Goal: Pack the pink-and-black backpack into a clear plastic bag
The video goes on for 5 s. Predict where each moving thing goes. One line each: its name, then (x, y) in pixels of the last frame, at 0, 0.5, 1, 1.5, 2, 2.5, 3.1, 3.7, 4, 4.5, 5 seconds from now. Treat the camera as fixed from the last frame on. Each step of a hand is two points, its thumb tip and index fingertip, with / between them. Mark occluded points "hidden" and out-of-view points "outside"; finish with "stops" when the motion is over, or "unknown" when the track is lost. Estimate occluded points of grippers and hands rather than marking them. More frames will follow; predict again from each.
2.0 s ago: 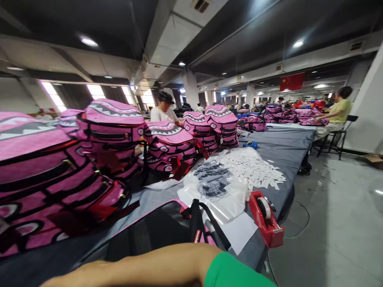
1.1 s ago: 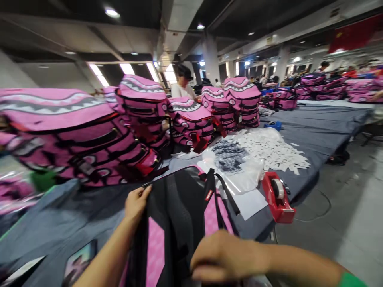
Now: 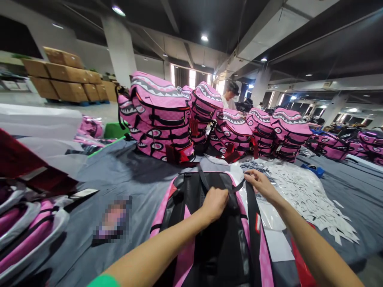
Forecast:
pink-and-black backpack: (209, 235) (208, 239) (204, 233) (201, 268) (202, 254) (204, 239) (197, 233) (196, 229) (198, 232) (199, 257) (197, 247)
left hand: (226, 200)/(228, 204) (200, 241)/(193, 238) (192, 184)/(189, 174) (184, 211)/(188, 203) (200, 191)/(193, 183) (206, 199)/(192, 188) (196, 187)/(195, 181) (208, 262)/(210, 260) (202, 213)/(200, 197) (202, 225)/(200, 207) outside/(214, 251)
right hand: (244, 176)/(245, 177) (211, 178)/(217, 173) (210, 184)/(213, 177) (215, 205)/(212, 198) (204, 191)/(209, 186) (219, 185)/(217, 179) (200, 236)/(201, 214) (211, 220)/(205, 212) outside (199, 244)/(194, 233) (205, 213)/(207, 197)

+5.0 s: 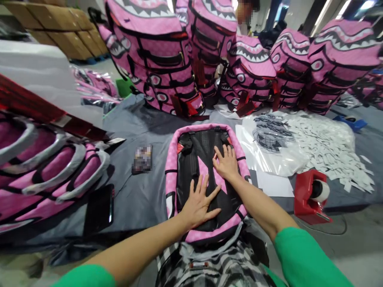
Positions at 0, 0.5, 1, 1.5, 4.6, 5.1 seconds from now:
pink-and-black backpack: (206, 182) (208, 182) (206, 180) (207, 191) (209, 169) (209, 169)
clear plastic bag: (272, 141) (272, 141) (270, 142) (249, 131) (211, 163) (211, 171)
left hand: (220, 210)/(221, 186) (221, 171)/(218, 155) (221, 172)/(218, 156) (225, 172)/(223, 157) (152, 187)/(158, 177) unknown
right hand: (214, 159)/(216, 147) (249, 156)/(251, 154) (294, 139)/(291, 143) (229, 136)/(232, 145) (257, 185)/(251, 175) unknown

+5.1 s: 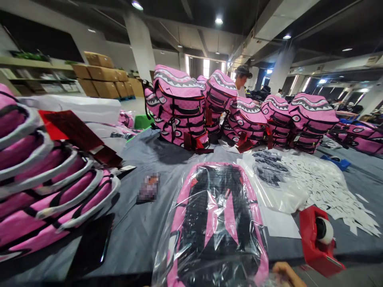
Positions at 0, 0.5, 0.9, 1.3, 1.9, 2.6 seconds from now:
clear plastic bag: (216, 202) (216, 211) (210, 202) (210, 200) (211, 200) (214, 200)

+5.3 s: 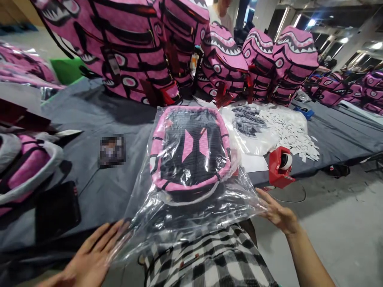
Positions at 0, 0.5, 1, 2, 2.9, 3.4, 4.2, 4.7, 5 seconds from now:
clear plastic bag: (191, 175) (199, 173) (196, 168) (195, 162) (200, 156) (200, 156) (198, 156) stops
strip of clear tape: hidden hidden hidden hidden hidden (287, 175) (247, 173) (224, 163) (216, 179)
right hand: (273, 205)/(257, 191) (252, 188)/(256, 198) (259, 205)/(254, 202) (260, 179)/(254, 182) (295, 174)/(295, 177) (288, 171)/(287, 178) (249, 178)/(255, 180) (220, 172)/(225, 166) (215, 190)/(220, 175)

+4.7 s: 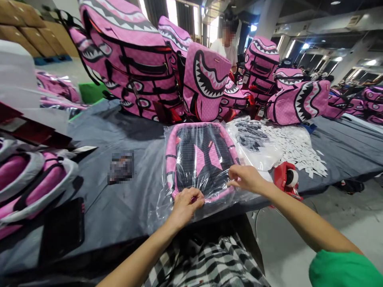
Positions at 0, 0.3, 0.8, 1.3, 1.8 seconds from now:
strip of clear tape: (229, 179) (221, 195) hidden hidden hidden
strip of clear tape: hidden hidden (297, 193) (298, 191) (265, 195)
left hand: (204, 199)/(200, 204) (188, 206)/(186, 207) (182, 201)/(180, 204) stops
right hand: (225, 188)/(230, 181) (219, 207)/(224, 191) (296, 187)/(299, 192) (299, 190)/(301, 194) (260, 191)/(263, 201)

